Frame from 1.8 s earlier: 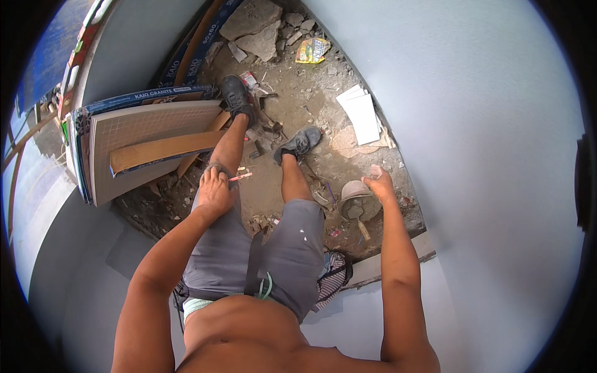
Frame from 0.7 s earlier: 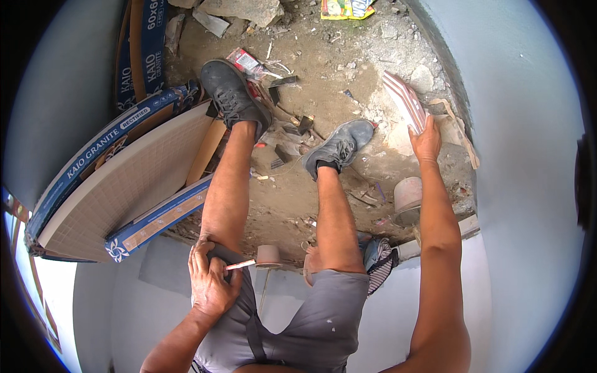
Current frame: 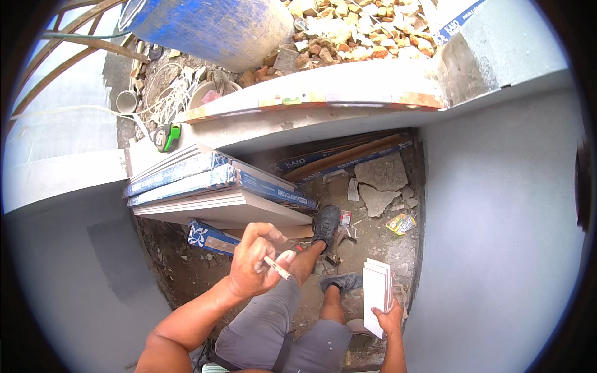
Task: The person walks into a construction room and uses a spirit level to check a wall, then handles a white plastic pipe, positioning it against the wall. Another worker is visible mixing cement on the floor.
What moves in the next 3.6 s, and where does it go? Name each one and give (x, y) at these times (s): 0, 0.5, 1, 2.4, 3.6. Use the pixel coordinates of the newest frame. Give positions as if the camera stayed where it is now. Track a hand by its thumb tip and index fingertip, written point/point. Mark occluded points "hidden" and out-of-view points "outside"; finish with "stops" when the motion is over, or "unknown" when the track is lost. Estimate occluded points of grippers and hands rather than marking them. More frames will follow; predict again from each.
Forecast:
stack of white cut tiles: (376, 297) (299, 181) (246, 68) (257, 102) hidden
red carpenter pencil: (277, 268) (144, 139) (149, 142) (145, 143) (277, 256)
left hand: (281, 252)/(264, 255) (146, 139)/(144, 148) (150, 144)/(147, 150) (148, 145)/(145, 152) (285, 268)/(285, 273)
right hand: (374, 310)/(386, 302) (375, 278)/(422, 195) (286, 65)/(280, 57) (302, 218)/(314, 219) (405, 226)/(408, 210)

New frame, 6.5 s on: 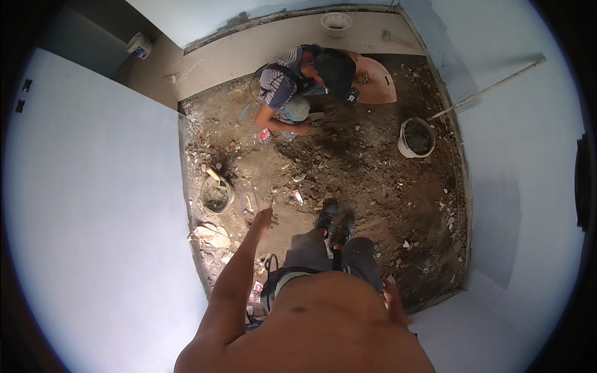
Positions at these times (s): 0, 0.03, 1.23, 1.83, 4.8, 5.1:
red carpenter pencil: (271, 204) (273, 201) (237, 259) hidden (104, 100) (100, 111)
left hand: (271, 206)/(275, 215) (273, 204)/(277, 213) (240, 261)/(248, 264) (232, 217)/(241, 214) (104, 99)/(106, 100) (99, 110)/(100, 112)
right hand: (382, 280)/(381, 283) (386, 276)/(386, 279) (322, 168)/(325, 178) (238, 97)/(246, 101) (153, 58)/(156, 58) (129, 61)/(132, 61)

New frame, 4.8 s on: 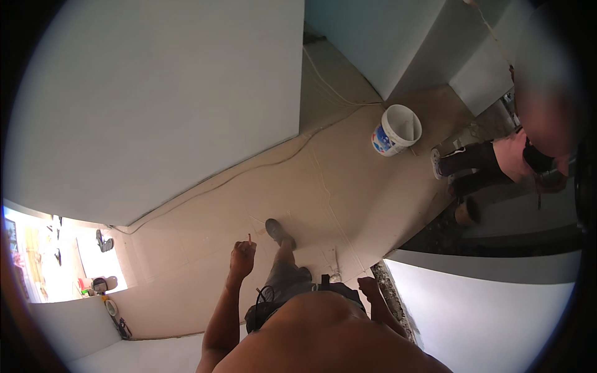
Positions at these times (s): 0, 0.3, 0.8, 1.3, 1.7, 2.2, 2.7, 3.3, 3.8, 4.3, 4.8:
red carpenter pencil: (250, 240) (225, 227) (236, 105) (270, 154) (284, 177) (320, 189) stops
left hand: (252, 247)/(252, 248) (226, 227)/(224, 227) (240, 115)/(240, 113) (278, 157)/(277, 157) (294, 180)/(290, 183) (331, 189)/(326, 192) stops
right hand: (361, 284)/(361, 284) (363, 217)/(362, 221) (350, 231)/(350, 236) (376, 142)/(377, 141) (340, 123)/(340, 121) (302, 138)/(302, 140) (294, 136)/(294, 137) (288, 144)/(289, 146) (290, 142)/(289, 144) (291, 143)/(291, 144) (290, 138)/(290, 140)

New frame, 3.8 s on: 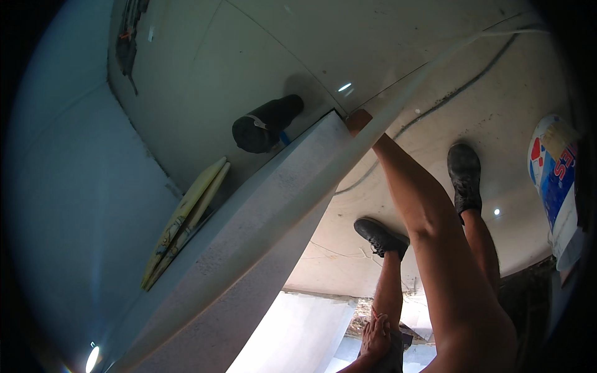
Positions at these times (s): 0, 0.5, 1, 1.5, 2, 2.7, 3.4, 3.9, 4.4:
red carpenter pencil: (375, 315) (376, 314) (377, 315) (377, 313) (377, 315) (376, 323) (390, 327) (355, 306) (330, 277)
white string: hidden (405, 200) (399, 193) (408, 199) (411, 205) (351, 242) (349, 275) (322, 238) (335, 233)
left hand: (388, 324)/(385, 315) (388, 323)/(384, 314) (390, 322)/(386, 314) (391, 321)/(388, 313) (391, 323)/(388, 314) (389, 328)/(385, 320) (396, 331)/(395, 324) (357, 311)/(359, 304) (329, 283)/(332, 276)
right hand: (349, 121)/(350, 122) (352, 121)/(355, 119) (347, 119)/(349, 120) (351, 124)/(351, 125) (356, 141)/(356, 141) (402, 236)/(400, 229) (382, 277)/(386, 269) (323, 206)/(327, 201) (299, 187)/(301, 181)

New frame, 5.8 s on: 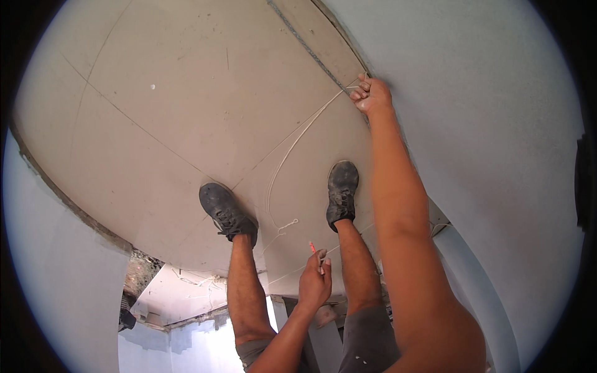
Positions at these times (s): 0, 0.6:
white string: (287, 155) (300, 157)

